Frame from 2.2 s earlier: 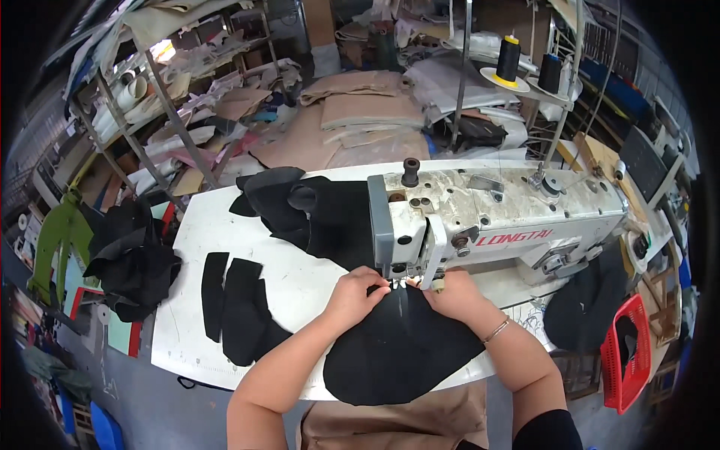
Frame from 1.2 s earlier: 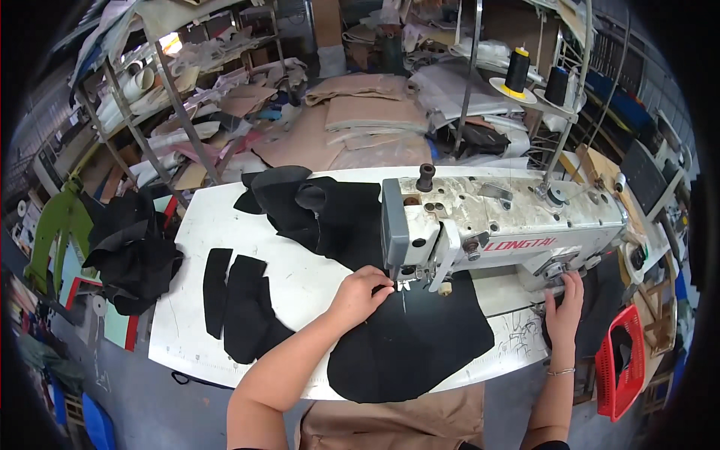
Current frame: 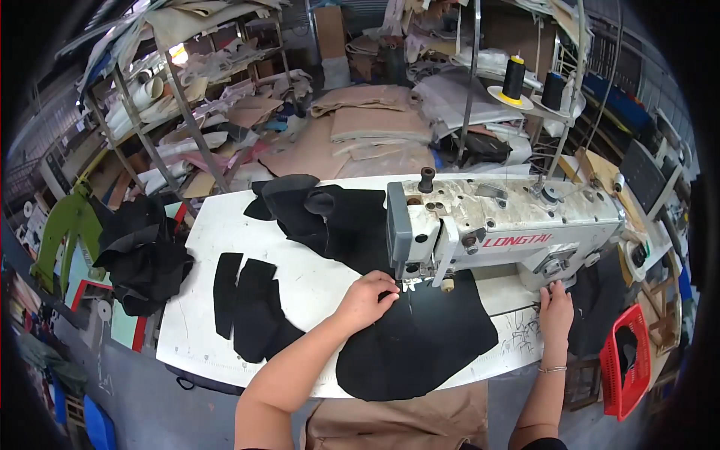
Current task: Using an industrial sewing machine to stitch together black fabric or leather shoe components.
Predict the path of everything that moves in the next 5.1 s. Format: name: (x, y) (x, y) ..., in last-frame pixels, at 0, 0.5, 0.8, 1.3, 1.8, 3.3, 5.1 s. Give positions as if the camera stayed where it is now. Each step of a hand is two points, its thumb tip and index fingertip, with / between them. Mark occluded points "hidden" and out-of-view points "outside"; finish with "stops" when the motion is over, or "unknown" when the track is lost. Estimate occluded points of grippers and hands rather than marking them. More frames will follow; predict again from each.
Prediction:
black fabric shoe upper: (414, 335) (418, 324) (426, 329) (422, 331) (422, 329) (413, 317) (411, 309)
left hand: (396, 298)/(397, 291) (420, 381)/(423, 358) (388, 330)/(387, 323) (385, 313)/(385, 300) (398, 354)/(412, 339) (389, 324)/(407, 312) (391, 321)/(402, 307)
right hand: (545, 290)/(553, 286) (445, 384)/(446, 358) (444, 375)/(440, 353) (434, 362)/(419, 348) (426, 373)/(416, 369) (429, 343)/(420, 335) (431, 347)/(414, 331)

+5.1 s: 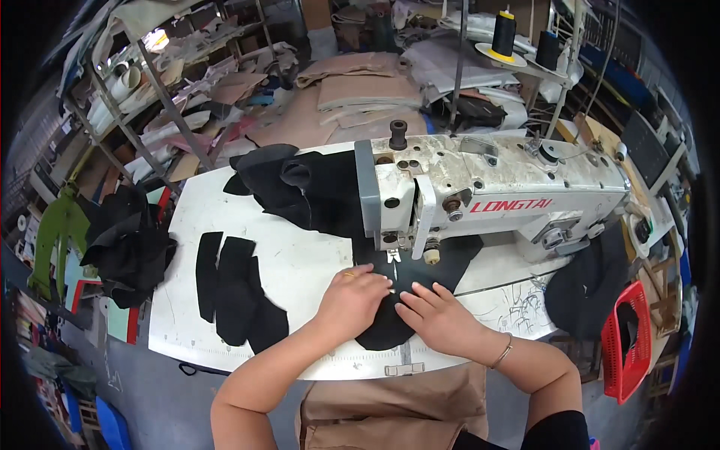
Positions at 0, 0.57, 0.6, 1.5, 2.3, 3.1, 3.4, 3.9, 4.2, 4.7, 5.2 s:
pile of stitched black fabric pieces: (300, 189) (300, 189) (300, 189) (300, 189) (300, 189) (300, 189) (300, 189) (300, 189) (286, 202) (287, 210) (287, 210)
left hand: (377, 297)/(388, 282) (375, 297)/(390, 287) (375, 295)/(390, 286) (375, 283)/(388, 274) (373, 274)/(385, 267) (371, 265)/(381, 257) (371, 265)/(381, 256) (356, 265)/(365, 249) (378, 301)/(389, 285) (373, 291)/(383, 274) (373, 293)/(382, 280)
right hand: (421, 325)/(402, 307) (419, 316)/(402, 303) (420, 315)/(401, 302) (427, 293)/(419, 284) (427, 278)/(417, 269) (426, 266)/(412, 256) (426, 264)/(412, 255) (441, 220)/(442, 206) (398, 218)/(400, 204) (427, 304)/(412, 292) (431, 278)/(417, 264)

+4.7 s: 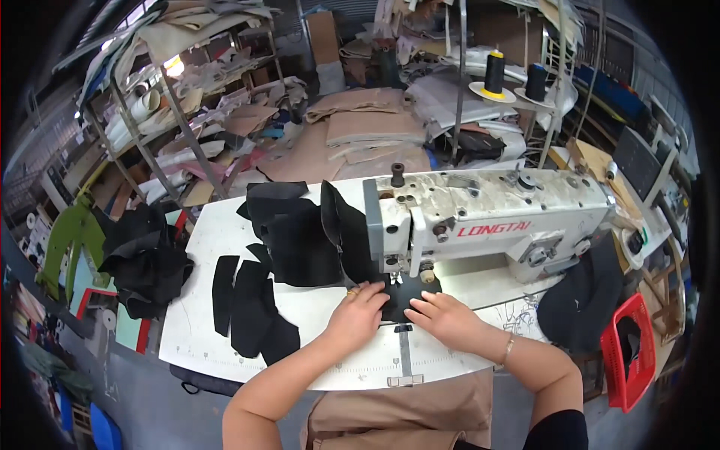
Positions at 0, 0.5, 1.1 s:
left hand: (378, 312)/(386, 297) (378, 314)/(386, 303) (381, 324)/(392, 316)
right hand: (426, 323)/(413, 312) (431, 300)/(417, 288) (421, 319)/(412, 314)

